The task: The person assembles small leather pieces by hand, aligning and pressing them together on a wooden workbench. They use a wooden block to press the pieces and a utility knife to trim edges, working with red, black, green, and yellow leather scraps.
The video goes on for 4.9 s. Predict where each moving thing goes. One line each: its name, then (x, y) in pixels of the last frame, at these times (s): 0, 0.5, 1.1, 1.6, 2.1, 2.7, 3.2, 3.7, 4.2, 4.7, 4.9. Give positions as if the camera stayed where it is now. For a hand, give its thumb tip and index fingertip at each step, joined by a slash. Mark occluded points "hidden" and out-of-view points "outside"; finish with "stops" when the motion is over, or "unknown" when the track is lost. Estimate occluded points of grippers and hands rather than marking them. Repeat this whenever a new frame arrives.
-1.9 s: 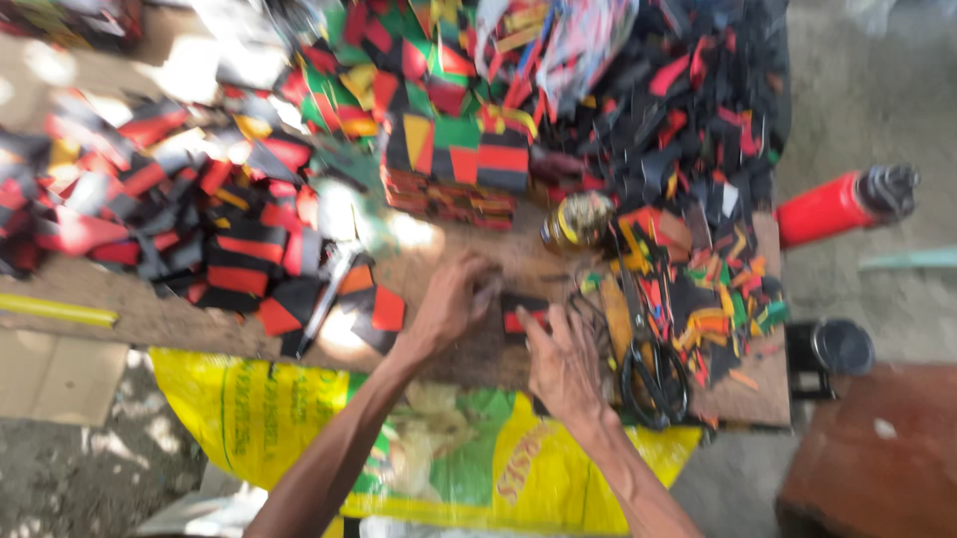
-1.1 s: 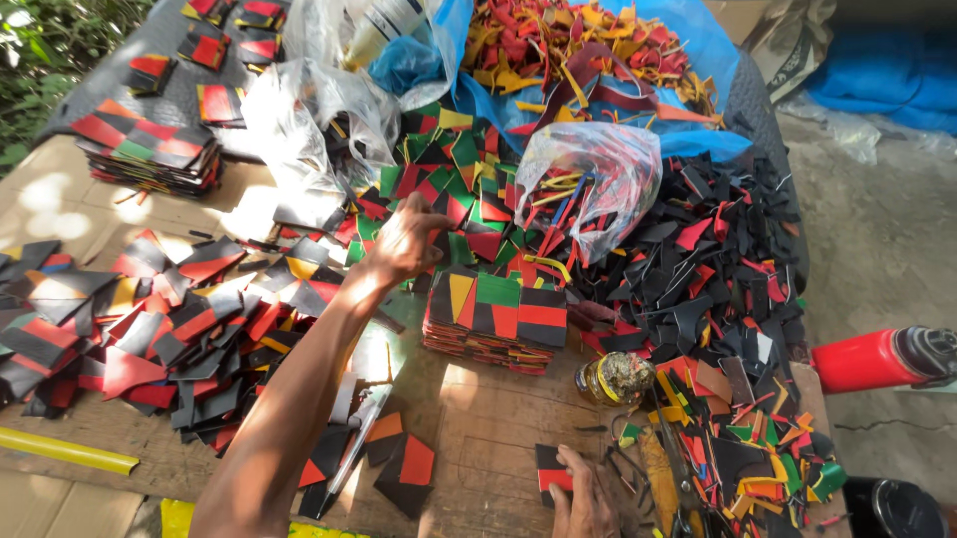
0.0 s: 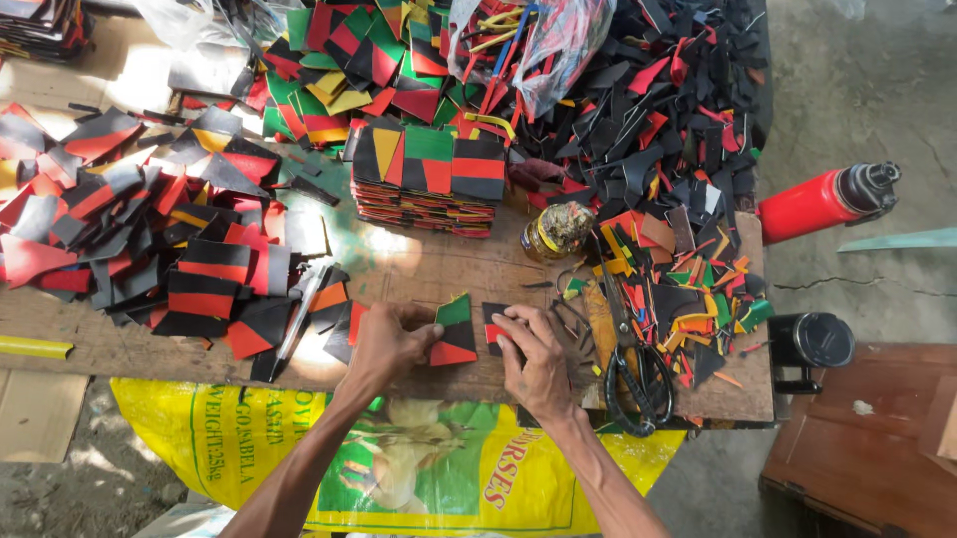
black leather piece with red corner: (350, 329) (350, 329) (350, 329) (350, 329) (350, 329) (341, 338) (354, 375) (372, 353) (406, 336) (416, 334) (417, 334)
left hand: (437, 328)/(436, 318) (448, 323)/(441, 313) (451, 367)/(449, 294) (456, 362)/(453, 298) (460, 361)/(458, 319) (348, 364)/(313, 338) (364, 321)/(378, 296) (356, 382)/(367, 312) (395, 367)/(413, 296) (388, 364)/(400, 280) (405, 364)/(417, 292)
right hand: (501, 340)/(496, 315) (495, 344)/(493, 320) (498, 347)/(482, 328) (497, 348)/(489, 321) (499, 355)/(473, 323) (480, 349)/(472, 317) stops

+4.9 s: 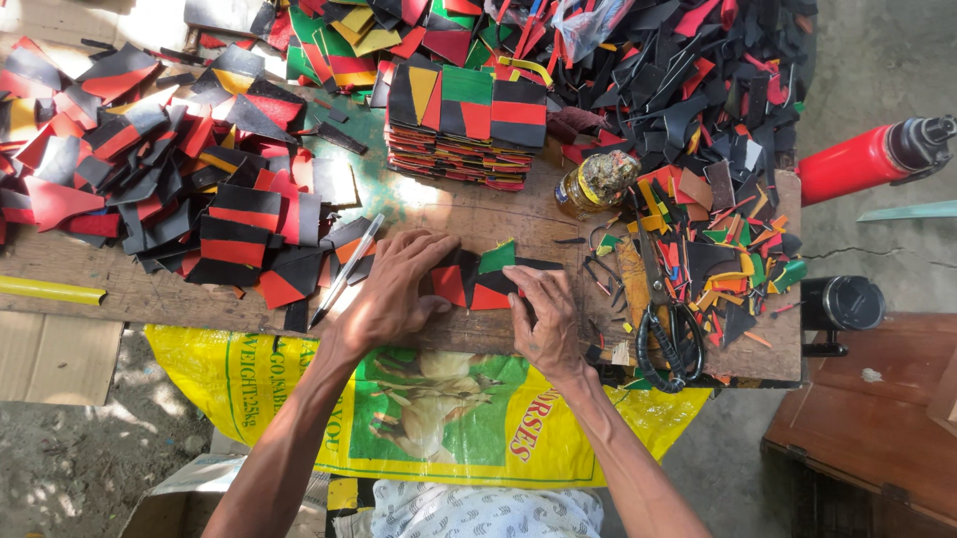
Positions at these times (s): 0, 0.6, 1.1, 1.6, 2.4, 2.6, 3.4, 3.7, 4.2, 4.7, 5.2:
flat yellowish wooden block: (634, 284) (634, 284) (634, 284) (634, 284) (634, 284) (634, 284) (634, 284) (638, 268) (725, 255) (504, 312) (499, 275)
black-handled scissors: (665, 317) (665, 317) (665, 317) (665, 317) (665, 317) (667, 292) (693, 278) (691, 309) stops
left hand: (439, 310)/(454, 236) (438, 316)/(440, 228) (436, 309)/(444, 239) (460, 307)/(459, 254) (395, 273)/(390, 267) (398, 276)/(392, 270) (396, 277)/(391, 272) (396, 279)/(392, 272) (395, 277)/(392, 266) (467, 305)/(460, 275) (454, 267)/(442, 242)
right hand: (515, 298)/(509, 270) (514, 298)/(511, 269) (520, 296)/(521, 260) (574, 316)/(576, 300) (670, 244)/(681, 248) (706, 245)/(706, 233) (647, 285)/(671, 258) (626, 284)/(663, 244) (699, 284)/(768, 248) (530, 336)/(542, 288) (565, 293)/(569, 265)

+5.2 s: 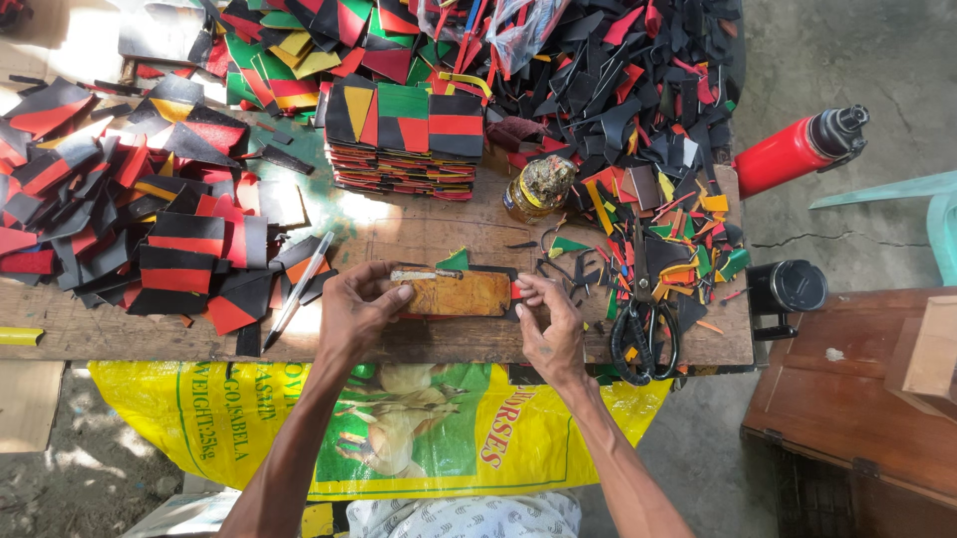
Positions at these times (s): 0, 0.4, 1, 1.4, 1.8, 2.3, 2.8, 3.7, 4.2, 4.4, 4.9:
black leather piece with red corner: (399, 290) (399, 290) (399, 290) (399, 290) (399, 290) (399, 290) (399, 290) (399, 290) (404, 294) (404, 296) (324, 289)
flat yellowish wooden block: (455, 293) (456, 294) (458, 294) (451, 296) (450, 295) (453, 296) (452, 298) (490, 282) (569, 284) (563, 281) (573, 276)
clear ballpoint pen: (299, 290) (299, 290) (299, 290) (299, 290) (299, 290) (299, 290) (299, 290) (299, 290) (299, 290) (299, 290) (269, 246)
left hand: (408, 289)/(396, 264) (410, 289)/(394, 262) (406, 287)/(391, 262) (370, 300)/(362, 278) (381, 311)/(375, 294) (383, 312)/(376, 295) (360, 304)/(353, 286) (346, 299)/(338, 281) (401, 309)/(369, 275) (398, 305)/(374, 282) (306, 284)/(285, 263)
right hand: (523, 306)/(524, 278) (521, 307)/(528, 273) (501, 314)/(495, 289) (502, 318)/(490, 287) (500, 319)/(477, 292) (491, 318)/(481, 291) (489, 317)/(484, 275) (510, 306)/(515, 282) (580, 314)/(602, 285) (575, 314)/(595, 278) (497, 321)/(497, 300)

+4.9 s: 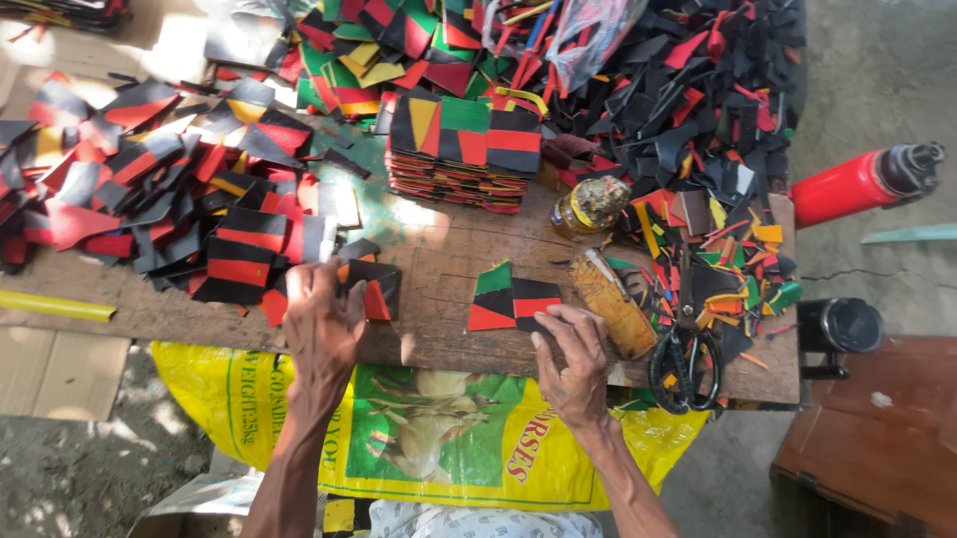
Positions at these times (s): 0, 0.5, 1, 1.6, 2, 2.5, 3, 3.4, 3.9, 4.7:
clear ballpoint pen: (327, 247) (334, 287) (334, 287) (334, 287) (334, 287) (334, 287) (334, 287) (334, 287) (334, 287) (371, 254)
black leather piece with red tip: (275, 303) (275, 303) (275, 303) (275, 303) (275, 303) (275, 303) (275, 303) (275, 303) (275, 303) (254, 315)
small black leather scrap: hidden hidden hidden hidden hidden (729, 129) (722, 97) hidden hidden hidden
left hand: (361, 284)/(344, 263) (486, 332)/(490, 296) (488, 328)/(480, 283) (468, 310)/(459, 285) (463, 303)/(454, 280) (465, 299)/(454, 276) (465, 298)/(455, 277) (444, 291)/(436, 274) (224, 365)/(212, 357) (177, 326)/(192, 307)
right hand: (539, 337)/(542, 316) (535, 338)/(540, 310) (587, 318)/(611, 282) (683, 298)/(693, 284) (654, 164)/(677, 148) (720, 128)/(722, 119) (700, 105)/(719, 91) (754, 89)/(761, 84) (321, 319)/(324, 302) (362, 284)/(360, 258)

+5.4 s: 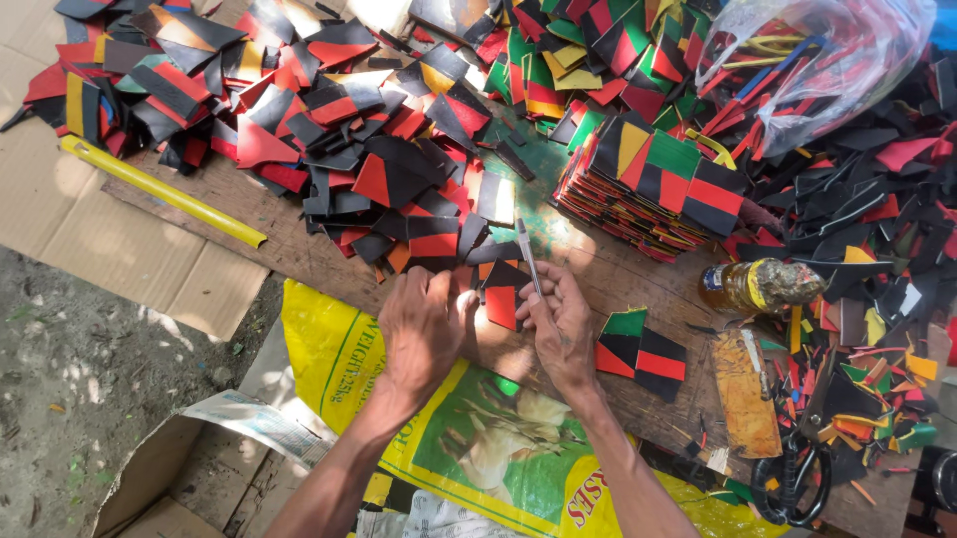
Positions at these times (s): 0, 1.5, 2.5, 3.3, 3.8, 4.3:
black leather piece with red corner: (504, 297) (560, 303) (501, 313) (441, 262) (462, 278) (458, 287)
clear ballpoint pen: (529, 262) (592, 253) (525, 259) (451, 195) (484, 223) (481, 233)
red triangular leather scrap: (262, 143) (262, 143) (262, 143) (262, 143) (262, 143) (210, 118)
narrow black leather strip: hidden hidden (392, 210) (310, 197) (190, 203) (202, 207)
left hand: (473, 296)/(451, 286) (443, 285)/(427, 272) (392, 261)/(384, 236) (328, 240)/(329, 232) (209, 175)/(190, 160) (188, 135)/(161, 124)
right hand: (531, 292)/(532, 267) (567, 286)/(574, 272) (507, 299)/(514, 278) (431, 238)/(438, 226) (464, 253)/(469, 246) (459, 262)/(464, 254)

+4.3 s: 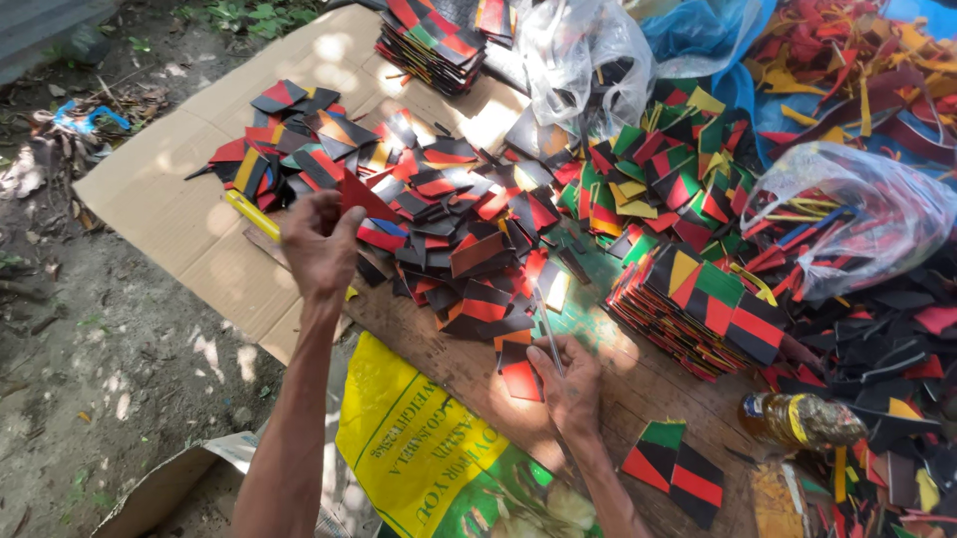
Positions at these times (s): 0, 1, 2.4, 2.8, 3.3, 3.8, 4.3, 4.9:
clear ballpoint pen: (547, 329) (531, 299) hidden (369, 266) (374, 250) (327, 179) (353, 225) (296, 241)
red triangular leather scrap: (363, 199) (540, 342) (590, 378) (575, 392) stops
brown and black leather piece: (478, 254) (478, 254) (478, 254) (478, 254) (473, 256) (457, 192) (487, 241) (495, 251)
dark red leather strip: (380, 239) (380, 239) (380, 239) (380, 239) (357, 240) (361, 242) (365, 244) (348, 218)
bunch of red and black leather pieces: hidden hidden hidden (441, 249) (433, 251) (421, 197) (431, 219) (431, 219)
left hand: (358, 209)/(342, 199) (522, 353)/(539, 340) (455, 275)/(457, 266) (405, 285)/(387, 266) (419, 256)/(404, 250) (396, 196)/(391, 179) (386, 246)/(372, 235) (353, 254)/(346, 245)
right hand: (530, 348)/(535, 343) (582, 366)/(577, 346) (590, 387)/(595, 375) (533, 281)/(542, 266) (471, 270)/(504, 232) (466, 200)/(486, 165) (510, 246)/(512, 217) (514, 262)/(529, 238)

